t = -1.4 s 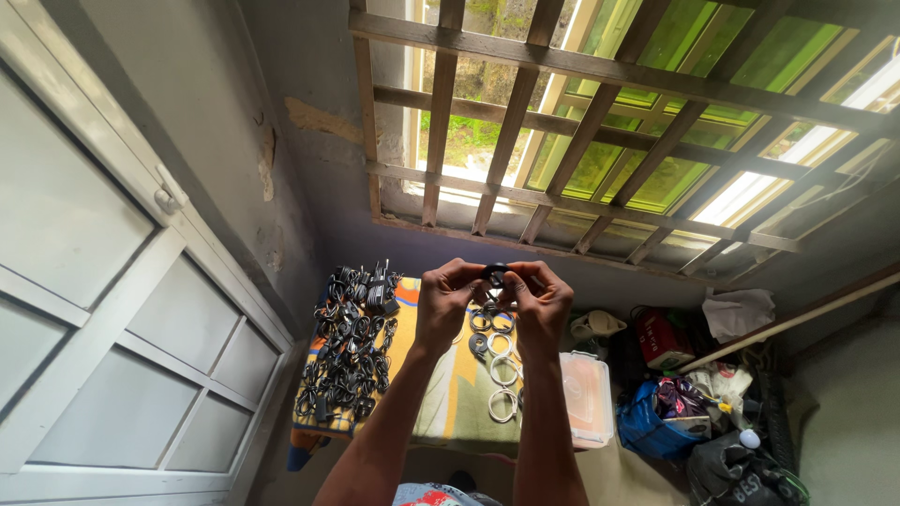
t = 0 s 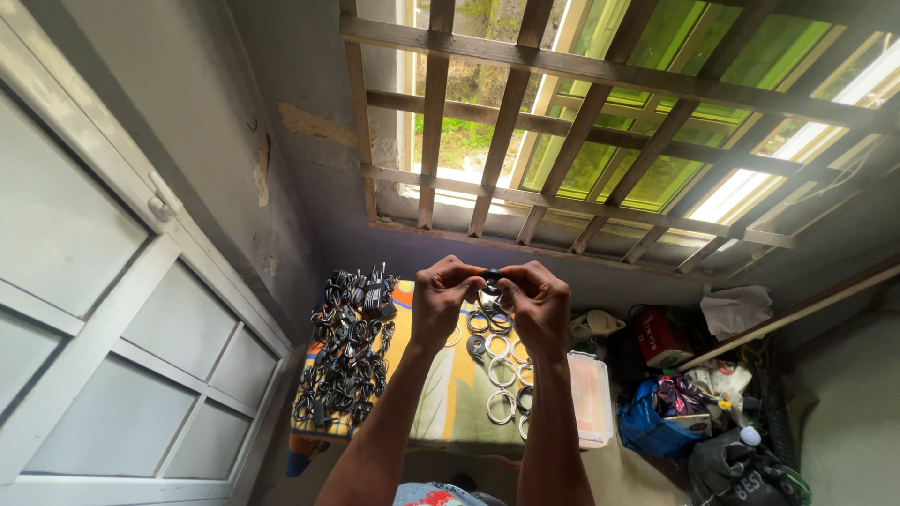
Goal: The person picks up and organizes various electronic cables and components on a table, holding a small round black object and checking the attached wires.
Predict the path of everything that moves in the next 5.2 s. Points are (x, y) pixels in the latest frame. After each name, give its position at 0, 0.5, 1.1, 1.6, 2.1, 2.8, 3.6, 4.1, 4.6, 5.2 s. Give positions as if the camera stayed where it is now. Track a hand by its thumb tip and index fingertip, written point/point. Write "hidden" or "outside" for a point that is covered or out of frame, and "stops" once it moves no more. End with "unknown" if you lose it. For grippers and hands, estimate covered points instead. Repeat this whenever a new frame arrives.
black flat coiled cable: (491, 277) (494, 273) (499, 280) (503, 272) (488, 271) (492, 277) (481, 268) (492, 266) (481, 261) (487, 270)

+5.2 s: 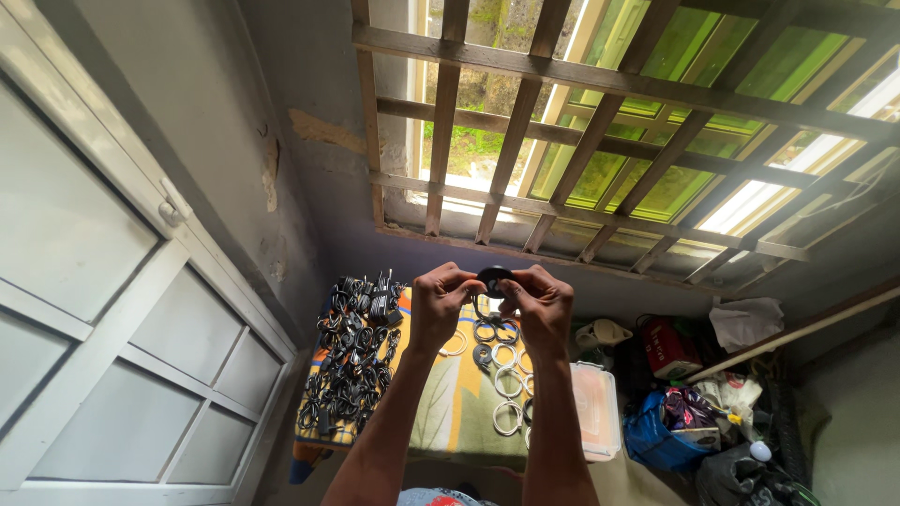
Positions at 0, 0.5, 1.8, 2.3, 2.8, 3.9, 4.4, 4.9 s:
black flat coiled cable: (495, 280) (480, 274) (457, 259) (456, 256) (478, 271) (497, 287) (500, 279) (477, 273)
left hand: (481, 282)/(483, 278) (469, 279)/(473, 272) (445, 267)/(454, 268) (445, 267)/(451, 262) (462, 274)/(471, 272) (482, 293)/(486, 279) (484, 284)/(485, 269) (465, 277)/(462, 263)
right hand: (502, 281)/(501, 276) (492, 276)/(490, 269) (497, 287)/(504, 270) (490, 289)/(510, 251) (518, 283)/(528, 254) (502, 292)/(502, 280) (509, 284)/(511, 273) (503, 289)/(493, 272)

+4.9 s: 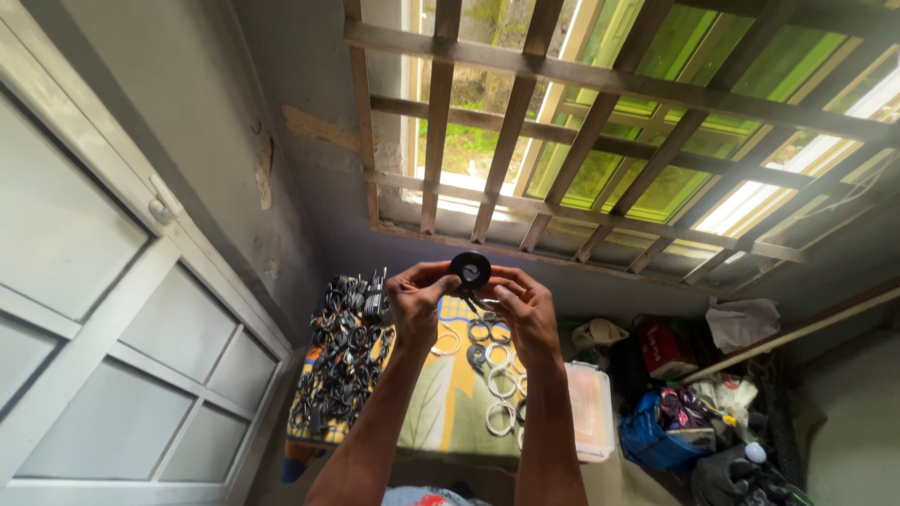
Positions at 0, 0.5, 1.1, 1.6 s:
black flat coiled cable: (470, 271) (480, 277) (484, 261) (483, 262)
right hand: (496, 287)/(486, 271) (491, 283)/(490, 278) (487, 270)/(491, 265) (485, 274)/(489, 272)

